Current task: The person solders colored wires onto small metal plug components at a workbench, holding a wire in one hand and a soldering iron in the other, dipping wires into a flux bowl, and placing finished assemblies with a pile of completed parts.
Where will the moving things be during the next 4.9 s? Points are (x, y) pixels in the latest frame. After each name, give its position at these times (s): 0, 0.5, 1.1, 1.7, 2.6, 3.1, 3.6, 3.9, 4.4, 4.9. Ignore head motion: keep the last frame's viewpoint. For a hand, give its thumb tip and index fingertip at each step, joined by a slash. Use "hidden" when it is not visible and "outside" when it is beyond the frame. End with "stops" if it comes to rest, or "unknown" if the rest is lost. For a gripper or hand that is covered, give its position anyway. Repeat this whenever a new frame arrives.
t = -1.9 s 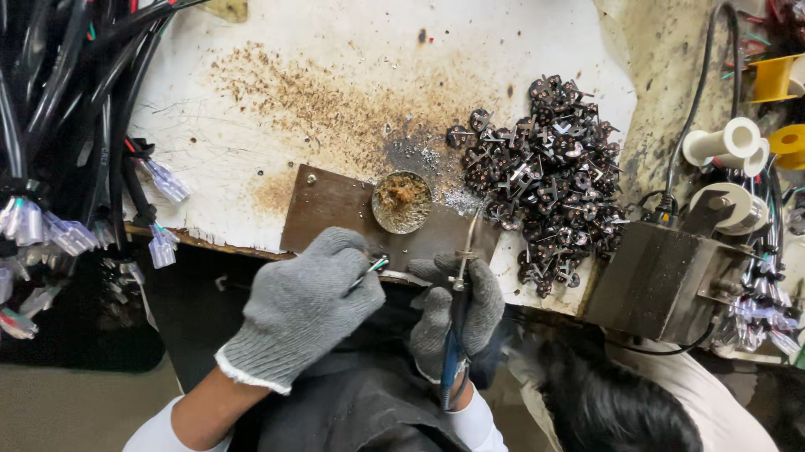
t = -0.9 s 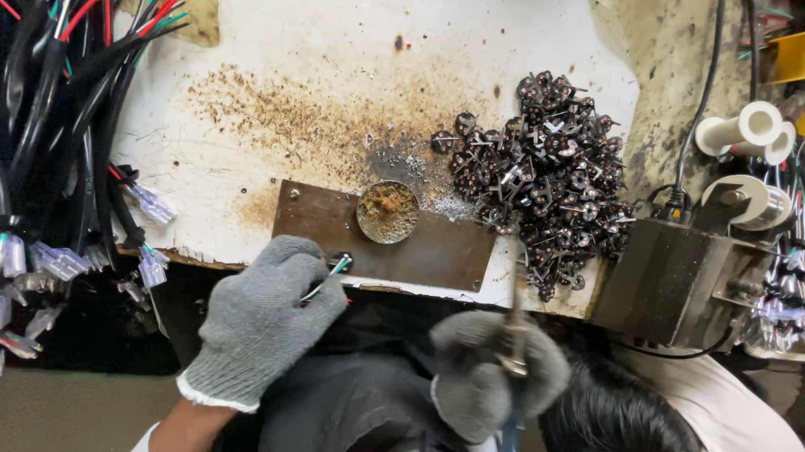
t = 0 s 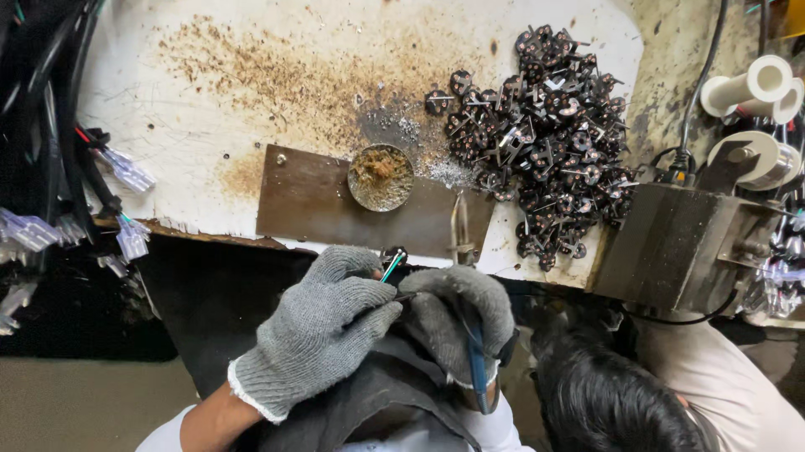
blue-handled soldering iron: (470, 314) (466, 311) (490, 295) (412, 282) (413, 287) (415, 291) (471, 314) (455, 322) (474, 301) (486, 285)
black cable with colored wires: (382, 279) (395, 295) (385, 277) (353, 211) (360, 230) (357, 254) (362, 250) (364, 251) stops
small round metal plug: (395, 257) (405, 279) (391, 259) (384, 238) (373, 244) stops
left hand: (393, 312)/(387, 289) (397, 323)/(392, 301) (387, 300)/(381, 284) (370, 206)/(357, 202) (357, 242)/(353, 240) (366, 259)/(356, 249) (370, 259)/(354, 255) stops
right hand: (417, 305)/(435, 282) (415, 312)/(464, 274) (431, 285)/(490, 258) (365, 259)/(403, 247) (372, 266)/(401, 260) (380, 260)/(395, 257) (422, 272)/(428, 270) (418, 307)/(422, 284) (437, 289)/(437, 269) (451, 279)/(442, 265)

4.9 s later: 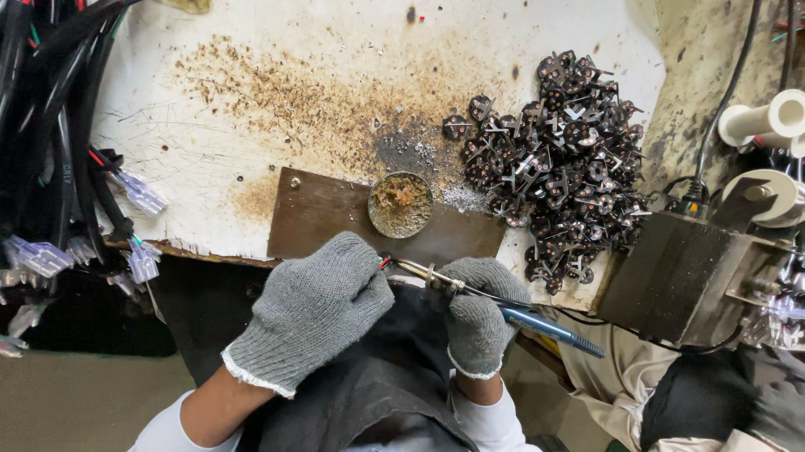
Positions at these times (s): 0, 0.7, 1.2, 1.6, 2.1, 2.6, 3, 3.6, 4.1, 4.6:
blue-handled soldering iron: (493, 306) (480, 343) (452, 354) (430, 358) (435, 354) (603, 371) (532, 258) (479, 291) (389, 319) (424, 311)
black cable with colored wires: (379, 267) (380, 266) (381, 265) (382, 265) (382, 265) hidden hidden hidden (313, 272) (360, 280)
small round metal plug: (385, 260) (385, 261) (385, 259) (386, 262) (387, 260) (390, 261) (374, 258) (354, 254) (331, 249) (376, 258)
left hand: (383, 280)/(365, 276) (385, 288)/(365, 282) (388, 285)/(370, 277) (386, 287)/(362, 280) (387, 285)/(367, 274) (394, 282)/(375, 274) (395, 279)/(376, 273) (395, 277)/(375, 274) (329, 263)/(309, 270) (372, 257)/(348, 261)
right hand: (459, 299)/(449, 283) (440, 329)/(443, 301) (410, 349)/(424, 307) (392, 352)/(405, 318) (397, 346)/(410, 313) (591, 327)/(590, 295) (500, 232)/(536, 213) (456, 251)/(464, 241) (392, 280)/(391, 256) (416, 260)/(422, 242)

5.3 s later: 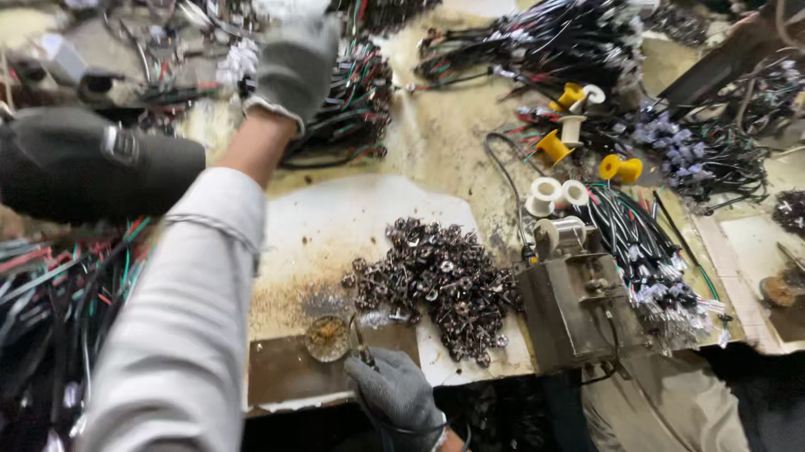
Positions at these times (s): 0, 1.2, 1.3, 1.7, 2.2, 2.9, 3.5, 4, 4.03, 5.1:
blue-handled soldering iron: (374, 383) (426, 376) (422, 387) (500, 382) (408, 406) (420, 412) (426, 378) (406, 391) (403, 391) (423, 414)
black cable with colored wires: hidden (41, 411) (121, 409) (352, 441) (350, 422) (362, 427) (314, 368) (301, 379) (300, 382) (312, 393)
right hand: (358, 378)/(352, 360) (402, 372)/(404, 352) (397, 384)/(402, 358) (460, 395)/(479, 367) (378, 430)/(397, 380) (383, 429)/(400, 381) (409, 381)/(418, 353) (382, 376)/(377, 364) (378, 377)/(374, 363) (391, 403)/(396, 400)

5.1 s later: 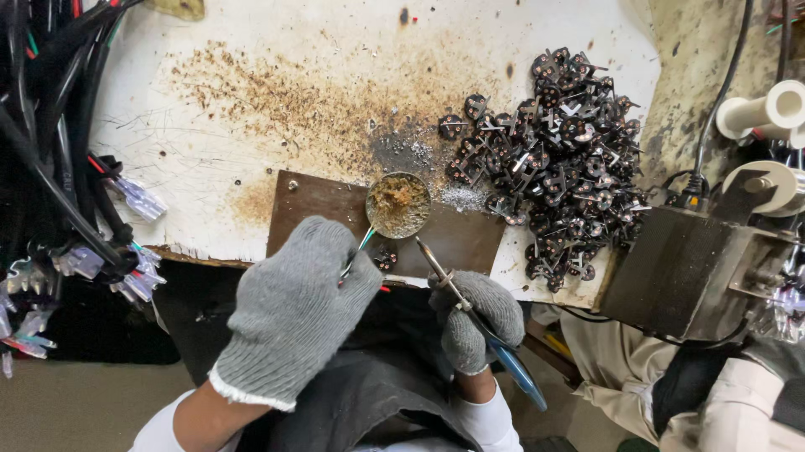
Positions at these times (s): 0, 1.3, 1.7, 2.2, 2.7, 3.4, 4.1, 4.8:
blue-handled soldering iron: (479, 325) (474, 343) (477, 344) (479, 346) (464, 351) (477, 327) (515, 309) (497, 320)
black cable with colored wires: (352, 261) (362, 286) (363, 287) (365, 290) (366, 286) (363, 283) (365, 280) (366, 273)
left hand: (367, 261)/(349, 256) (381, 295)/(362, 281) (381, 300)/(363, 280) (381, 302)/(360, 286) (381, 301)/(361, 285) (382, 291)/(364, 274) (380, 288)/(361, 275) (385, 280)/(367, 261)
right hand: (447, 303)/(440, 287) (394, 343)/(397, 316) unknown

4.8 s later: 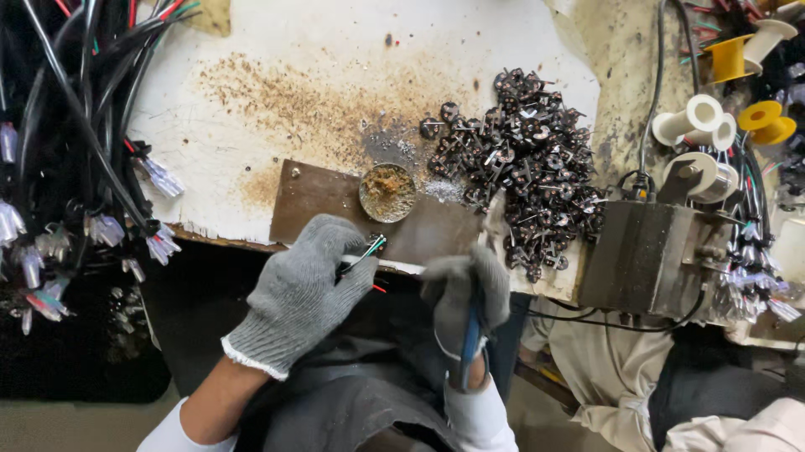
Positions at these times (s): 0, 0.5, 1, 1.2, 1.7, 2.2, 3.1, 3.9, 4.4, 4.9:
blue-handled soldering iron: (478, 295) (472, 312) (467, 276) (450, 279) (447, 296) (400, 300) (415, 302) (447, 337) (456, 325) (459, 338)
black cable with colored wires: (358, 260) (366, 287) (381, 265) (343, 222) (328, 258) (370, 250) (363, 268) stops
small round metal plug: (376, 242) (374, 272) (385, 258) (371, 235) (364, 258) (368, 257) (373, 257) stops
left hand: (376, 266)/(359, 249) (369, 312)/(365, 294) (380, 270)/(372, 264) (361, 225)/(346, 227) (357, 256)/(342, 258) (369, 256)/(368, 256) (373, 276)/(353, 269) (380, 279)/(362, 275) stops
right hand: (466, 269)/(478, 242) (423, 307)/(460, 271) (426, 264)/(454, 248) (413, 249)/(420, 241) (403, 269)/(413, 260) (369, 283)/(384, 271) (382, 276)/(389, 265) (410, 322)/(413, 302) (421, 314)/(424, 288) (426, 322)/(426, 303)

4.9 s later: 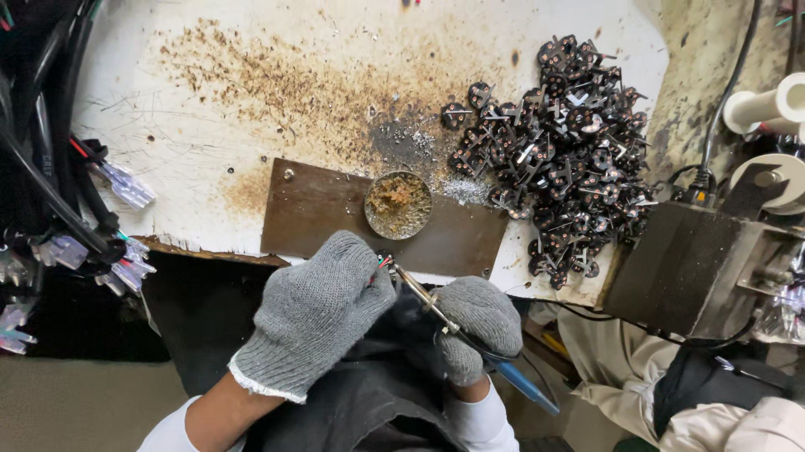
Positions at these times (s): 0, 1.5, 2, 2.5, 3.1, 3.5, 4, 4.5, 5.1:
blue-handled soldering iron: (473, 345) (490, 324) (493, 320) (495, 313) (534, 277) (518, 193) (485, 230) (470, 263) (468, 270)
black cable with colored wires: (376, 270) (377, 267) (381, 262) (383, 260) (391, 255) (382, 258) (371, 260) (364, 259) (389, 262)
left hand: (387, 278)/(366, 277) (389, 274)/(369, 271) (390, 274)/(371, 268) (397, 275)/(372, 265) (394, 270)/(377, 268) (400, 269)/(384, 264) (387, 262)/(364, 256) (385, 265)/(357, 256) (396, 266)/(378, 264)
right hand: (437, 327)/(438, 302) (453, 316)/(449, 295) (454, 313)/(456, 288) (462, 300)/(471, 283) (515, 243)/(541, 215) (497, 167)/(516, 139) (462, 222)/(473, 198) (452, 228)/(460, 199) (459, 223)/(474, 202)

